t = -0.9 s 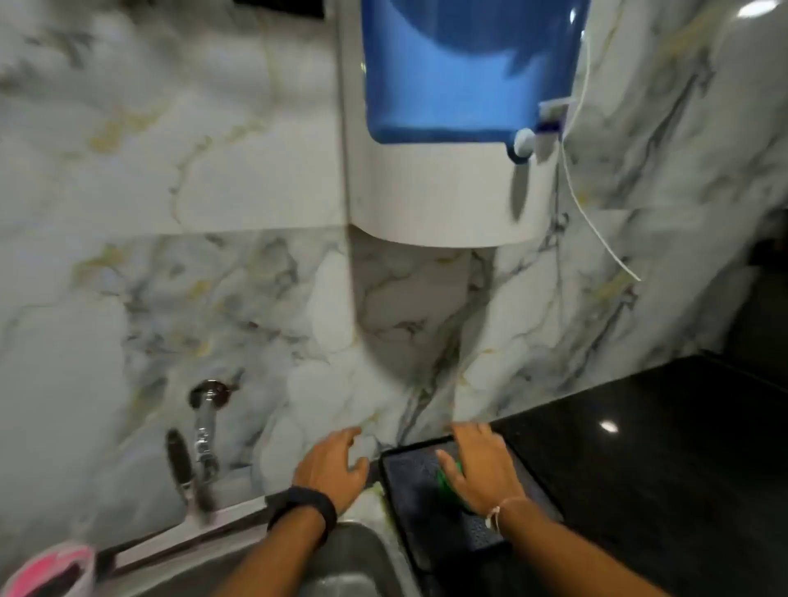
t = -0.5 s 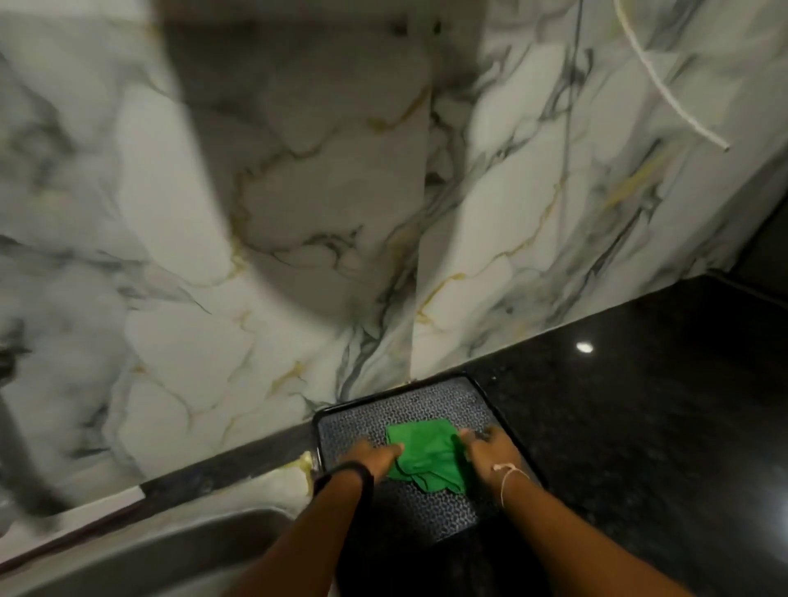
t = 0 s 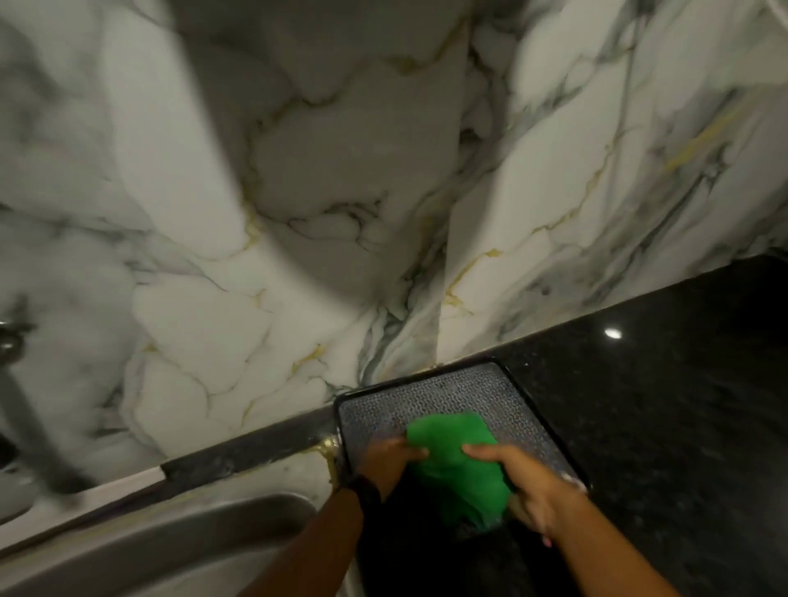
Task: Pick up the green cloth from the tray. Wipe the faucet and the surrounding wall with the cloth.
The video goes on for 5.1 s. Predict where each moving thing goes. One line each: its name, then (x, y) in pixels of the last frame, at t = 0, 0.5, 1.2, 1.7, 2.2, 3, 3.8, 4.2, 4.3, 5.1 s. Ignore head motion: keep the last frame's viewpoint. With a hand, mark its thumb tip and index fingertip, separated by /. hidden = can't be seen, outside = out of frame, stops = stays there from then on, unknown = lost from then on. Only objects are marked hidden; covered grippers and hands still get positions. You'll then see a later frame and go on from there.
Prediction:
green cloth: (457, 463) (153, 402) outside outside outside outside outside outside outside outside
left hand: (419, 465)/(416, 456) outside outside outside outside outside outside outside outside outside
right hand: (459, 463)/(445, 461) (189, 449)/(148, 390) outside outside outside outside outside unknown

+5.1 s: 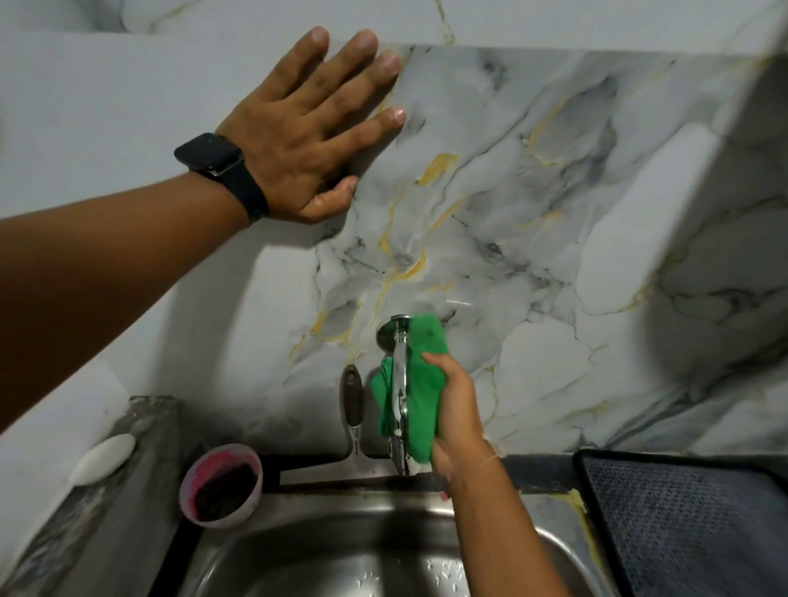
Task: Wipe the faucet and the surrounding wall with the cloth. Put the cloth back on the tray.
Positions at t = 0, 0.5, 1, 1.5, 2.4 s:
green cloth: (416, 386) (420, 425) (425, 520) outside (731, 562)
left hand: (360, 162)/(402, 82) (358, 165)/(402, 86) (382, 240)/(407, 141) outside (685, 539)/(684, 533)
right hand: (415, 358)/(396, 346) (407, 417)/(409, 389) (388, 594)/(369, 517) (709, 576)/outside (765, 558)/(785, 565)

